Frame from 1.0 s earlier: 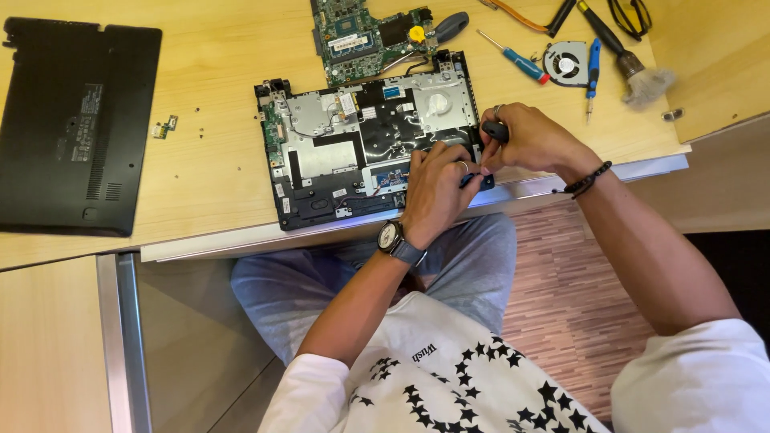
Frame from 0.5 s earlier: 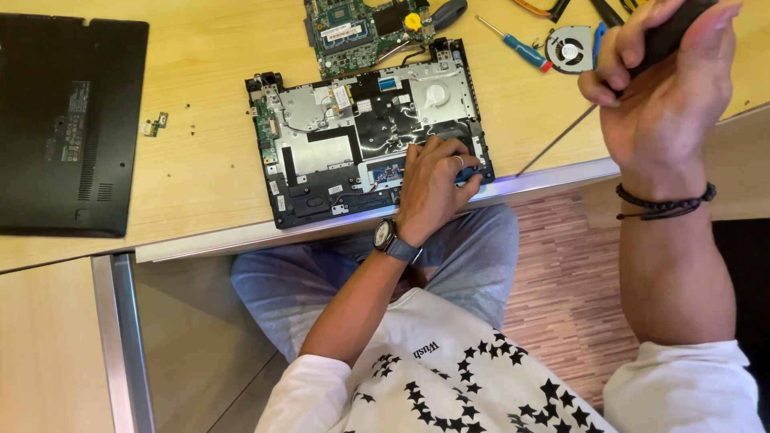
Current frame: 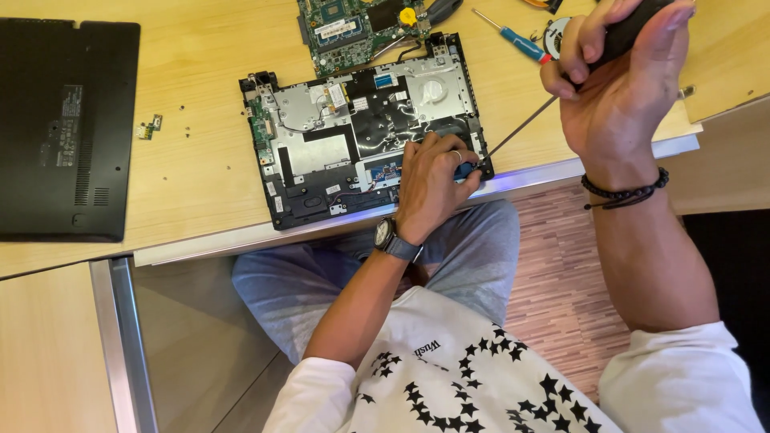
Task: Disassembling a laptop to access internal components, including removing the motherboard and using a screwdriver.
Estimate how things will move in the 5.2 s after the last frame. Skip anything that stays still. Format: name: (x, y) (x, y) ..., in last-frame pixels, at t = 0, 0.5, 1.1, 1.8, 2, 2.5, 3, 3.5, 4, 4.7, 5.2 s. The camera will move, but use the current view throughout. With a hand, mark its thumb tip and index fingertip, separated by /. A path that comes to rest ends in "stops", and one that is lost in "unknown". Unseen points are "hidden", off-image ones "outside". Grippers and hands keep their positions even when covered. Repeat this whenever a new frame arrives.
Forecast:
long black-handled screwdriver: (618, 36) (648, 51) (652, 61) (615, 54) (615, 53) (625, 49) (651, 56) (666, 59) (635, 59) stops
left hand: (479, 173)/(475, 159) (479, 156)/(481, 163) (472, 157)/(474, 164) (466, 155)/(476, 163) (467, 155)/(475, 163) (469, 165)/(480, 156) (475, 163)/(475, 164) (475, 165)/(470, 170) stops
right hand: (683, 16)/(612, 25) (713, 33)/(646, 37) (717, 42)/(648, 46) (665, 40)/(607, 41) (668, 39)/(603, 51) (674, 35)/(625, 35) (713, 35)/(650, 47) (727, 45)/(659, 60) (684, 42)/(643, 46) (682, 45)/(641, 43) (682, 49)/(613, 73)

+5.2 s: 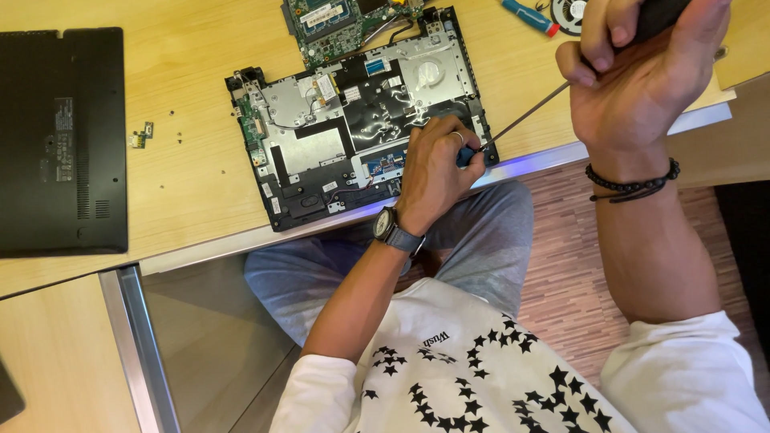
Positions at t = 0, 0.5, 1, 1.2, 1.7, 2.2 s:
long black-handled screwdriver: (653, 20) (658, 18) (650, 19) (640, 23) (650, 24) (678, 19)
right hand: (712, 7)/(629, 39) (718, 10)/(627, 43) (713, 4)/(627, 40) (698, 13)/(615, 48) (710, 14)/(626, 47) (724, 5)/(654, 38)

